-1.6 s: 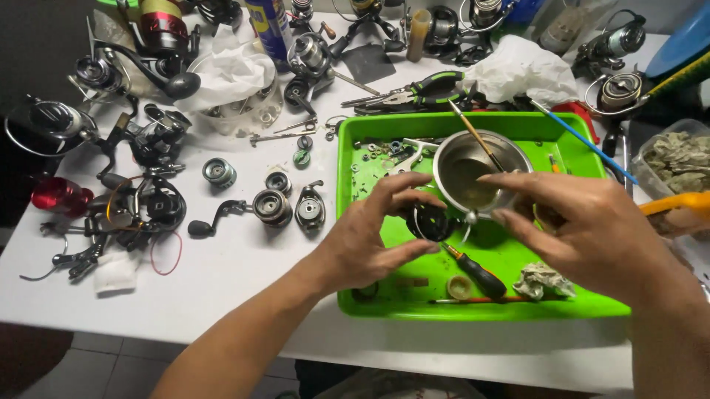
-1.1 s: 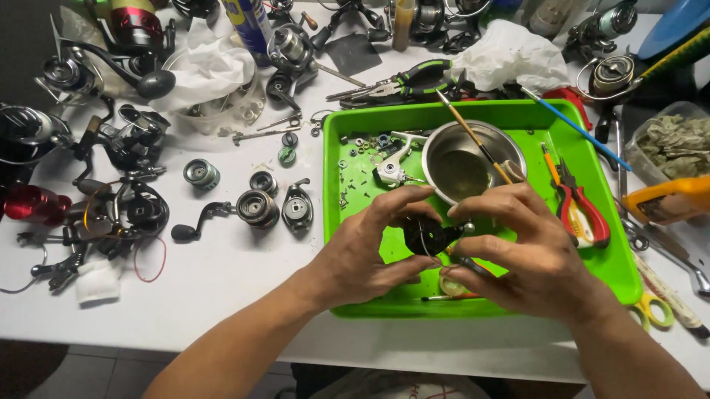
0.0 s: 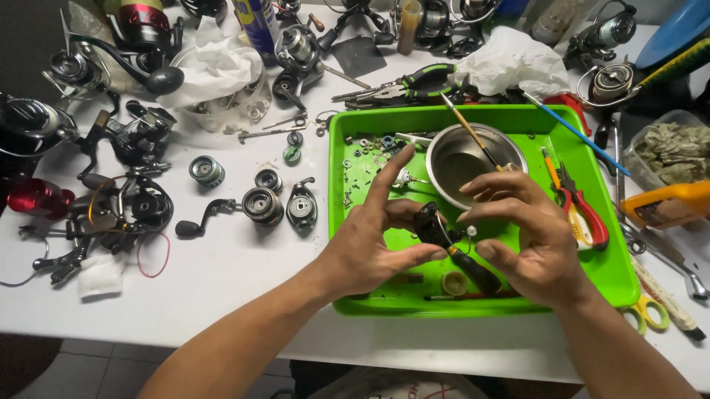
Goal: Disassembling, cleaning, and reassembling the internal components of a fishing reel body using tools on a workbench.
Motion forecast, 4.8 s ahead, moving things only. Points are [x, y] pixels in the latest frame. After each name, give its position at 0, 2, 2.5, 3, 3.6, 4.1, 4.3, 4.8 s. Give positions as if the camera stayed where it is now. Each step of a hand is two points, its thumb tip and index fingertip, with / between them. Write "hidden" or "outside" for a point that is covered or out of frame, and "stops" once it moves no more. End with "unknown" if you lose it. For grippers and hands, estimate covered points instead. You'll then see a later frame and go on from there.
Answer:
black reel rotor with wire bail: [433, 226] [421, 204] [429, 219] [426, 206] [427, 214] stops
left hand: [443, 258]/[410, 147] [432, 232]/[401, 143] [432, 244]/[417, 152] [433, 235]/[406, 146] [429, 237]/[410, 147] [430, 240]/[410, 145] stops
right hand: [480, 248]/[465, 220] [648, 145]/[638, 101] [464, 198]/[461, 181] [444, 231]/[440, 193] [452, 226]/[448, 196] [449, 237]/[449, 200] [457, 217]/[455, 194] [455, 218]/[455, 194]

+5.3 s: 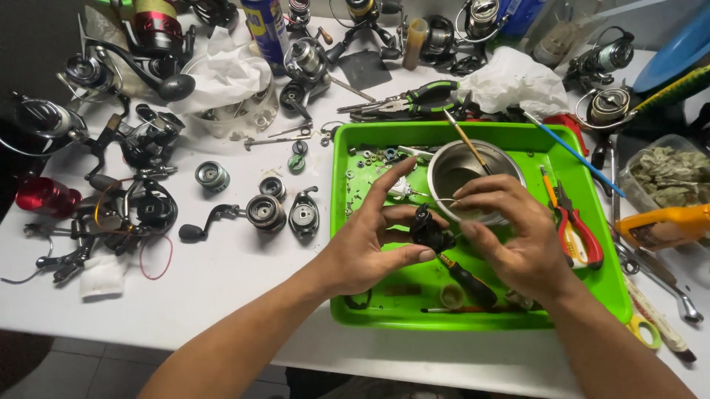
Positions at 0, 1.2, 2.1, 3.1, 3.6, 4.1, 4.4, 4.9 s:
black reel rotor with wire bail: [429, 231] [425, 224] [429, 232] [431, 235] [424, 229] [444, 223] [454, 215] [470, 207]
left hand: [432, 257]/[414, 160] [430, 248]/[407, 159] [429, 253]/[421, 163] [433, 258]/[423, 163] [444, 262]/[422, 168] [277, 151]/[268, 120] [358, 193]/[374, 156] [382, 194]/[407, 190]
right hand: [463, 225]/[457, 210] [460, 236]/[454, 212] [462, 216]/[459, 202] [466, 214]/[460, 205] [453, 243]/[453, 236] [472, 222]/[468, 218] [483, 225]/[479, 218] [496, 208]/[491, 203]

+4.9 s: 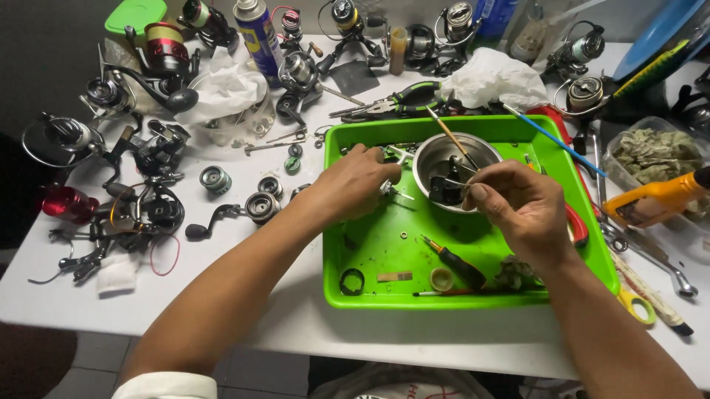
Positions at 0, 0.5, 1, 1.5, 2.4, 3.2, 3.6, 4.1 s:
black reel rotor with wire bail: [447, 188] [473, 170] [471, 176] [478, 174] [486, 207] [505, 217] [459, 219] [435, 212]
white reel body: [386, 184] [382, 164] [396, 188] [391, 189] [399, 189] [396, 189] [395, 186] [379, 188]
left hand: [370, 187]/[394, 182] [374, 178]/[380, 149] [380, 184]/[392, 171] [371, 188]/[393, 171] [405, 210]/[400, 175] [401, 207]/[398, 170] [401, 204]/[397, 168] [389, 199]/[393, 171]
right hand: [470, 187]/[466, 183] [507, 166]/[503, 170] [511, 166]/[506, 176] [520, 168]/[512, 180] [504, 190]/[500, 187] [496, 184]/[487, 203] [462, 191]/[461, 198] [447, 197]/[440, 191]

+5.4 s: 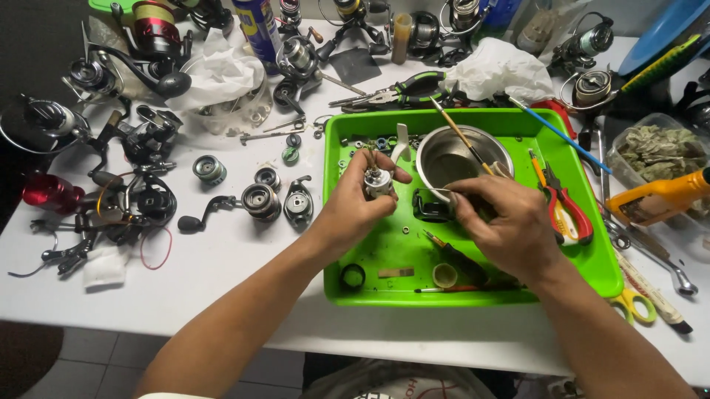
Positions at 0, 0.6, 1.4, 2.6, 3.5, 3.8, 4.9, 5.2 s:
black reel rotor with wire bail: [433, 206] [427, 196] [437, 193] [442, 193] [387, 188] [407, 193] [399, 172] [390, 160]
white reel body: [378, 181] [373, 173] [379, 173] [372, 179] [348, 163] [362, 177] [355, 177] [350, 171]
left hand: [390, 200]/[389, 165] [361, 194]/[385, 142] [370, 198]/[395, 132] [372, 202]/[397, 140] [360, 181]/[373, 132] [387, 209]/[396, 139] [398, 204]/[393, 141] [392, 189]/[386, 134]
right hand: [456, 195]/[447, 190] [457, 200]/[450, 197] [474, 193]/[464, 206] [477, 186]/[467, 208] [419, 178]/[412, 198] [437, 182]/[425, 202] [532, 159]/[526, 171] [551, 166]/[558, 156]

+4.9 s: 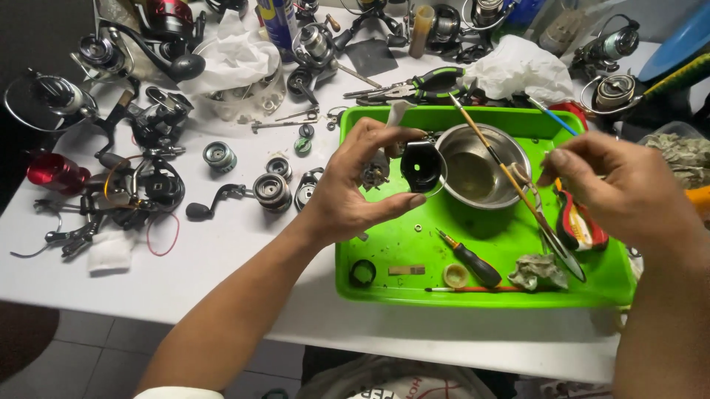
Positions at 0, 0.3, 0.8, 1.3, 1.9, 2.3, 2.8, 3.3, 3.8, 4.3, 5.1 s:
black reel rotor with wire bail: [422, 166] [411, 154] [407, 149] [399, 139] [402, 140] [402, 141] [402, 139] [375, 116] [333, 86] [325, 82] [372, 112]
white reel body: [375, 170] [370, 164] [368, 161] [361, 154] [364, 153] [364, 153] [364, 153] [340, 136] [302, 116] [293, 113] [337, 135]
red-handled paintbrush: [486, 289] [486, 289] [486, 289] [486, 289] [486, 289] [483, 288] [513, 281] [481, 242] [442, 227] [466, 201] [489, 221]
small round grease cup: [456, 275] [456, 275] [456, 275] [456, 275] [456, 275] [456, 275] [456, 275] [456, 275] [430, 232] [403, 223] [403, 223]
left hand: [418, 199]/[417, 135] [412, 184]/[408, 127] [408, 176]/[405, 127] [401, 165]/[397, 119] [402, 165]/[399, 119] [404, 167]/[400, 119] [403, 165]/[400, 118] [375, 141]/[374, 100] [335, 114]/[331, 67] [328, 113]/[321, 65] [378, 138]/[368, 97]
right hand: [552, 160]/[545, 172] [570, 168]/[577, 158] [544, 189]/[540, 176] [574, 198]/[564, 182] [557, 274]/[545, 259] [520, 285]/[511, 289] [548, 285]/[538, 278] [472, 284]/[477, 252] [433, 252]/[430, 220] [479, 214]/[462, 189] [491, 215]/[465, 208]

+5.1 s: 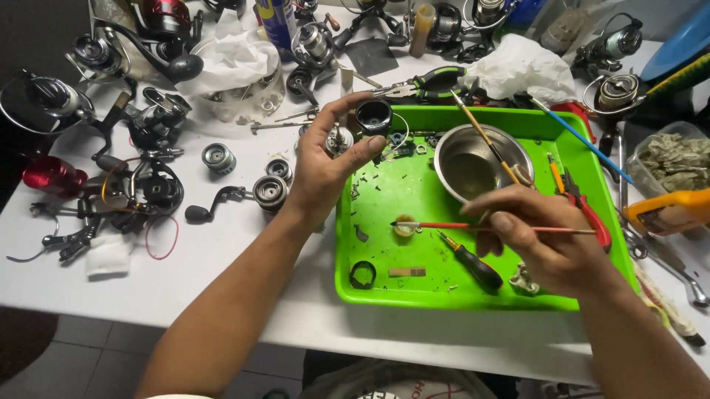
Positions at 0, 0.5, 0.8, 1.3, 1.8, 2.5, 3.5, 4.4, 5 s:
black reel rotor with wire bail: [374, 116] [391, 133] [397, 140] [400, 145] [428, 179] [437, 194] stops
white reel body: [338, 140] [355, 152] [359, 158] [362, 162] [383, 183] [391, 193] stops
red-handled paintbrush: [493, 227] [475, 224] [472, 221] [479, 221] [581, 205] [564, 219] [561, 231] stops
left hand: [380, 143]/[370, 100] [395, 159]/[381, 111] [402, 168]/[387, 114] [404, 172]/[391, 118] [426, 213]/[426, 148] [432, 228]/[437, 167] stops
right hand: [495, 221]/[468, 213] [453, 228]/[441, 217] [450, 229]/[442, 217] [454, 227]/[445, 219] [587, 201]/[568, 203] [539, 214]/[519, 205] [529, 221]/[515, 215] [533, 236]/[512, 219] [527, 221]/[511, 218]

